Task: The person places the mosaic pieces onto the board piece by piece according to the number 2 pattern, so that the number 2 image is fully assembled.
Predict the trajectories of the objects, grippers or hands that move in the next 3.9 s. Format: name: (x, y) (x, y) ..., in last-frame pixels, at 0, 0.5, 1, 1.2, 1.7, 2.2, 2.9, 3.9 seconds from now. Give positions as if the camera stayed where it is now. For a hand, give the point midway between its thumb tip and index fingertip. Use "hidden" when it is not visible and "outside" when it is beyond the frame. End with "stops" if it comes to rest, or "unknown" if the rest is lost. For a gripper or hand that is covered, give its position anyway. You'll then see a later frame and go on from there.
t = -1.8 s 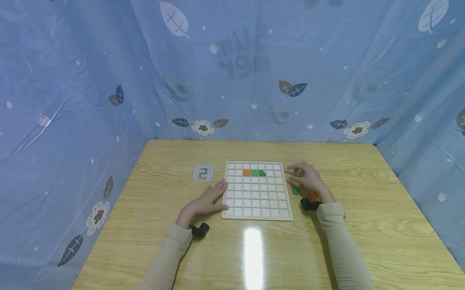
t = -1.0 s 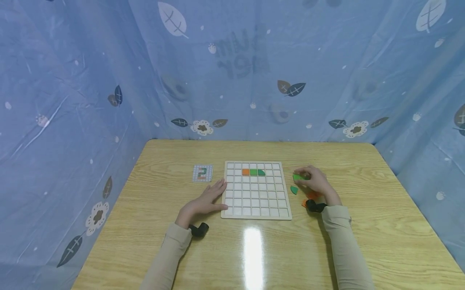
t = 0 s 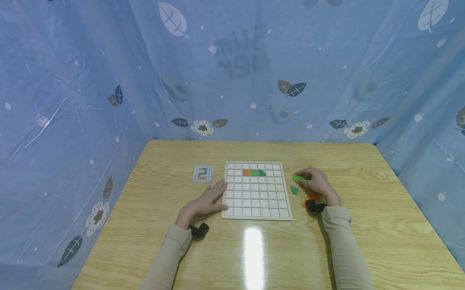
light green square tile: (296, 177) (295, 177) (291, 175) (288, 175) (283, 174) (277, 174) (270, 175) (263, 179)
right hand: (298, 178) (297, 177) (293, 175) (290, 174) (285, 174) (278, 175) (271, 176) (263, 180)

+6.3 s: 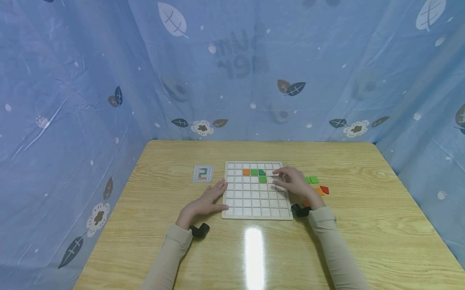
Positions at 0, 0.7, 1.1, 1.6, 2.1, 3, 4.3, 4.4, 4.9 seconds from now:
right hand: (275, 179) (283, 182) (288, 185) (292, 188) (295, 190) (295, 190) (300, 187) (300, 188) (294, 190)

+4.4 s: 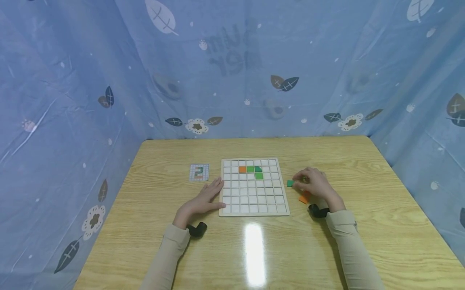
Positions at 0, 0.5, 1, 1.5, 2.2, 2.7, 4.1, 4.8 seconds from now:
dark green rounded tile: (290, 184) (291, 184) (291, 183) (291, 183) (290, 183) (291, 183) (289, 179) (283, 177)
right hand: (296, 183) (291, 186) (290, 185) (290, 185) (291, 185) (291, 185) (290, 182) (284, 181)

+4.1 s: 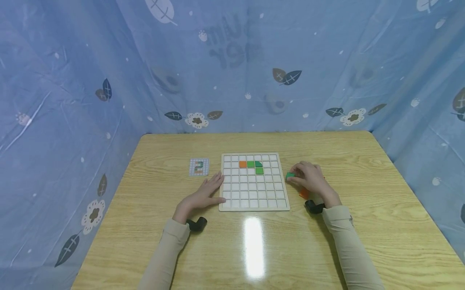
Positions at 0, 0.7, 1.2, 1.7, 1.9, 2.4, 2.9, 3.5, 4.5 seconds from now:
dark green rounded tile: (290, 175) (283, 172) (277, 173) (269, 174) (266, 174) (261, 176) stops
right hand: (291, 177) (284, 176) (278, 176) (270, 177) (267, 177) (262, 179) (260, 179) (260, 179) (270, 175)

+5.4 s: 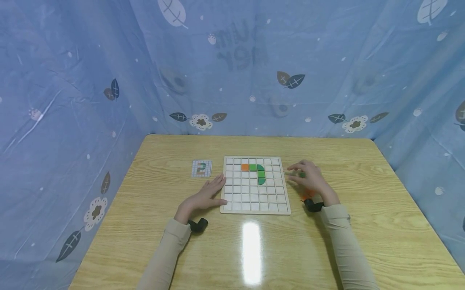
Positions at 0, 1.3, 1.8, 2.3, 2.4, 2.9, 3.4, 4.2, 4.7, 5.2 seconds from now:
light green square tile: hidden (304, 176) (304, 177) (304, 176) (304, 176) (302, 175) (299, 173) (287, 171) (280, 173) (274, 173)
right hand: (290, 175) (305, 176) (305, 177) (305, 176) (305, 176) (304, 175) (300, 174) (288, 173) (281, 174) (274, 174)

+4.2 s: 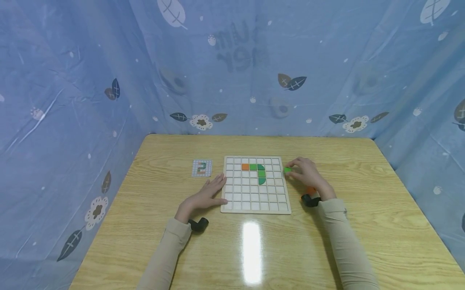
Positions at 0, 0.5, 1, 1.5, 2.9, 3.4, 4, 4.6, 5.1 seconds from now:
light green square tile: (287, 170) (280, 171) (275, 172) (268, 172) (255, 179) stops
right hand: (289, 172) (281, 173) (274, 173) (268, 174) (255, 181) (254, 182) (255, 182) (260, 181) (268, 178)

